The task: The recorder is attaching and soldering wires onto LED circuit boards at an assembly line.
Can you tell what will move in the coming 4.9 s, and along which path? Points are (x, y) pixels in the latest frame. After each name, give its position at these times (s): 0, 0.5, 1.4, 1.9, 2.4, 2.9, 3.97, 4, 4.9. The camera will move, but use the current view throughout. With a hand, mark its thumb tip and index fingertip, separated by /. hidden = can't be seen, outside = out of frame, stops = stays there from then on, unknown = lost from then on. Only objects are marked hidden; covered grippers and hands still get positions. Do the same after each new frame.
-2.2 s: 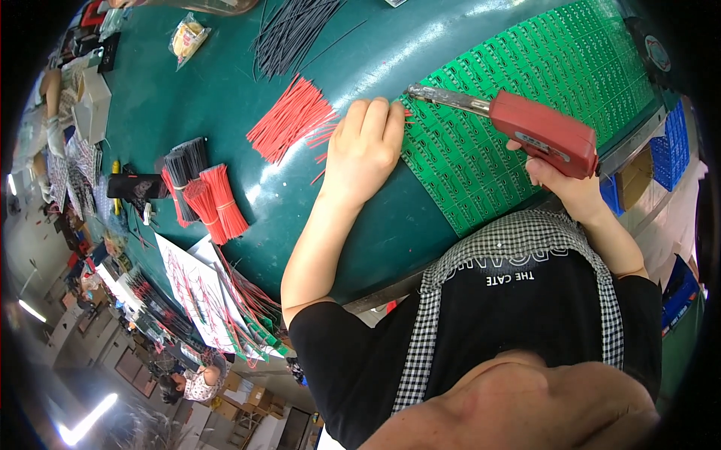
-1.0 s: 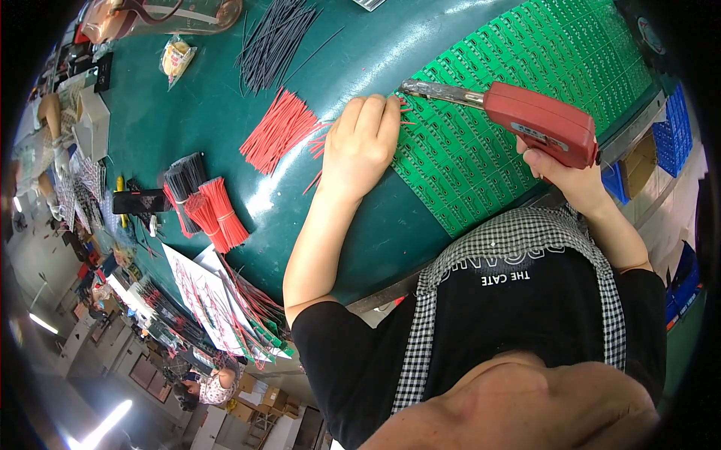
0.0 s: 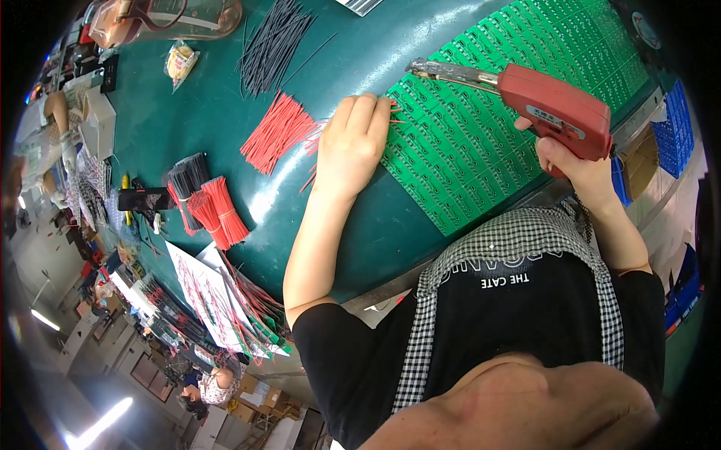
red soldering gun: (546, 107) (525, 111) (529, 108) (539, 106) (531, 109) (545, 102) (537, 106) stops
small bunch of red wires: (394, 109) (403, 105) (399, 112) (408, 104) (408, 105) (405, 109) (415, 99) stops
left hand: (380, 119)/(384, 100) (388, 112)/(390, 95) (384, 116)/(387, 95) (389, 105)/(403, 86) (388, 107)/(401, 87) (388, 106)/(399, 86) (397, 100)/(407, 81) stops
right hand: (536, 141)/(530, 111) (520, 147)/(518, 124) (524, 146)/(519, 114) (533, 138)/(529, 117) (526, 145)/(527, 121) (539, 137)/(534, 108) (533, 140)/(533, 116) (534, 140)/(533, 115) (535, 134)/(530, 111)

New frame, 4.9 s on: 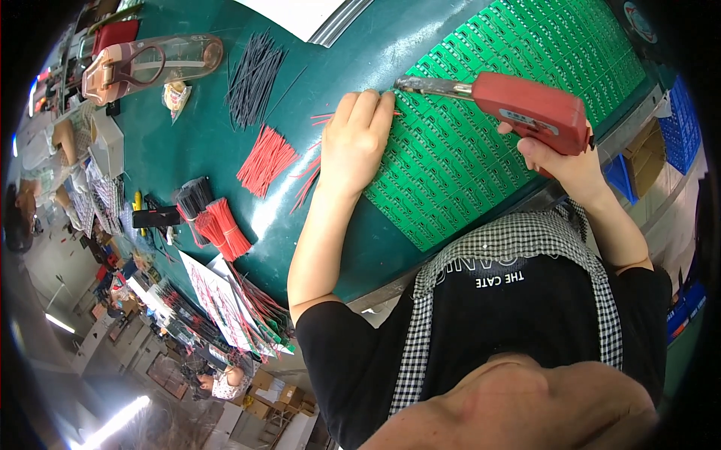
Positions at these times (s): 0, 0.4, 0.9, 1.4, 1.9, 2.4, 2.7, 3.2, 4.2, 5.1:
red soldering gun: (523, 109) (538, 98) (531, 103) (529, 103) (546, 88) (525, 102) (545, 92) hidden (532, 91) (530, 96)
small bunch of red wires: (397, 112) (395, 112) (402, 101) (402, 101) (401, 101) (400, 101) (400, 101) (375, 79) (381, 97) hidden
left hand: (379, 117)/(389, 96) (379, 112)/(389, 94) (393, 103)/(396, 86) (394, 103)/(396, 86) unknown
right hand: (519, 144)/(515, 119) (531, 132)/(523, 108) (525, 136)/(523, 121) (525, 139)/(524, 118) (541, 136)/(533, 100) (524, 141)/(522, 109) (544, 135)/(535, 94) (643, 64)/(624, 23) (527, 125)/(525, 113) (528, 130)/(519, 103)

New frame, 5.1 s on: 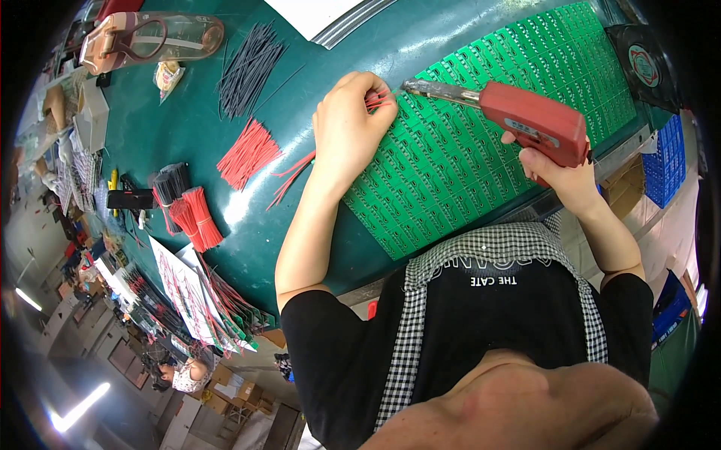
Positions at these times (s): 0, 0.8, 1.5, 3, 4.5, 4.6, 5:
red soldering gun: (527, 119) (538, 115) (552, 112) (554, 120) (545, 122) (545, 122) (533, 125)
small bunch of red wires: hidden (371, 95) (413, 86) (409, 105) (414, 108) stops
right hand: (521, 152)/(515, 124) (530, 147)/(522, 115) (544, 141)/(537, 112) (541, 149)/(538, 120) (535, 154)/(529, 127) (535, 154)/(529, 128) (523, 157)/(525, 136)

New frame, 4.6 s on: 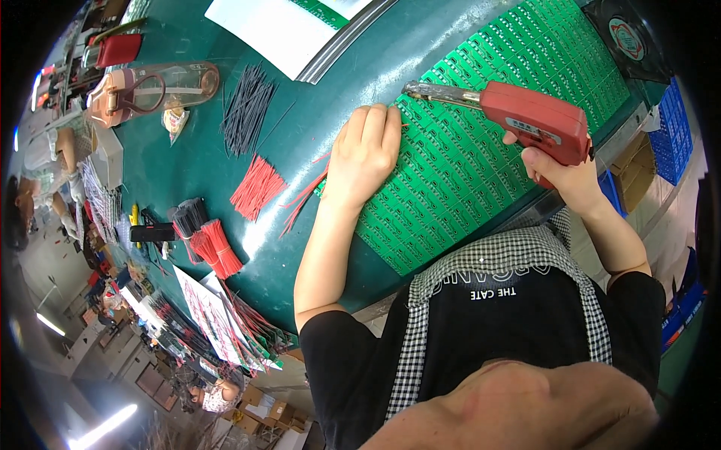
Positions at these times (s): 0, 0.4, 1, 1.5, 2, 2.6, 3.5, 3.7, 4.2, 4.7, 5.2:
red soldering gun: (530, 119) (519, 124) (529, 120) (532, 120) (538, 115) (526, 122) (519, 124) (526, 122) (535, 122) (544, 123) (546, 108)
small bunch of red wires: (403, 125) (404, 127) (405, 129) (403, 132) (379, 101) (369, 113) (368, 111) (368, 110) (369, 109) (365, 106) (362, 89)

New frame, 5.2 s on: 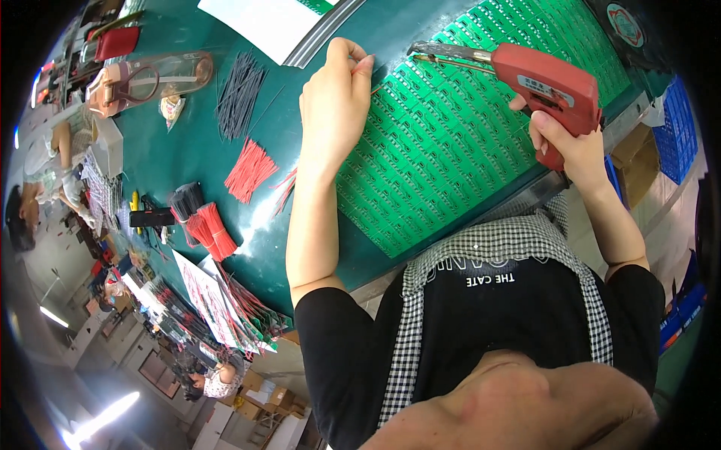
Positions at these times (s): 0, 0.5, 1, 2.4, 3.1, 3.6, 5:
red soldering gun: (543, 85) (539, 90) (539, 90) (529, 97) (533, 94) (593, 79) hidden
small bunch of red wires: (354, 66) (348, 86) (348, 87) (377, 87) (374, 87) (387, 85) hidden
left hand: (366, 60)/(356, 64) (365, 80)/(357, 80) (363, 82)/(356, 81) (387, 82)/(382, 80) (387, 82)/(380, 82) (397, 84)/(389, 84) (225, 329)/(229, 328)
right hand: (535, 114)/(527, 91) (532, 118)/(523, 95) (532, 121)/(522, 96) (520, 127)/(519, 118) (524, 126)/(517, 101) (595, 99)/(573, 73) (572, 40)/(540, 19)

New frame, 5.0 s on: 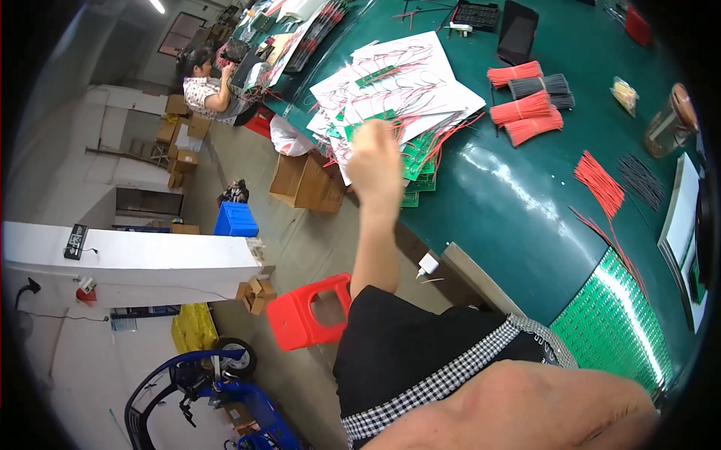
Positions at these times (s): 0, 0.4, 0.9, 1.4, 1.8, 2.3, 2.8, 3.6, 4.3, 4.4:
red soldering gun: hidden hidden hidden (630, 418) (633, 413) (641, 406) (637, 419) hidden (640, 398) (640, 397)
small bunch of red wires: hidden hidden hidden hidden (509, 149) hidden (678, 317) (659, 305) stops
small green circuit board strip with wires: (375, 120) (359, 128) (357, 131) hidden hidden hidden hidden hidden hidden hidden
left hand: (390, 126)/(386, 130) (334, 139)/(329, 147) (340, 148)/(333, 153) (320, 144)/(322, 144) (504, 177)/(500, 168) unknown
right hand: (637, 391)/(644, 369) (653, 348)/(654, 326) (661, 310)/(657, 291) (630, 420)/(640, 404) (628, 419)/(636, 398) (636, 411)/(647, 391) (631, 425)/(644, 403) (643, 404)/(654, 391) (632, 400)/(637, 389) (631, 399)/(636, 390)

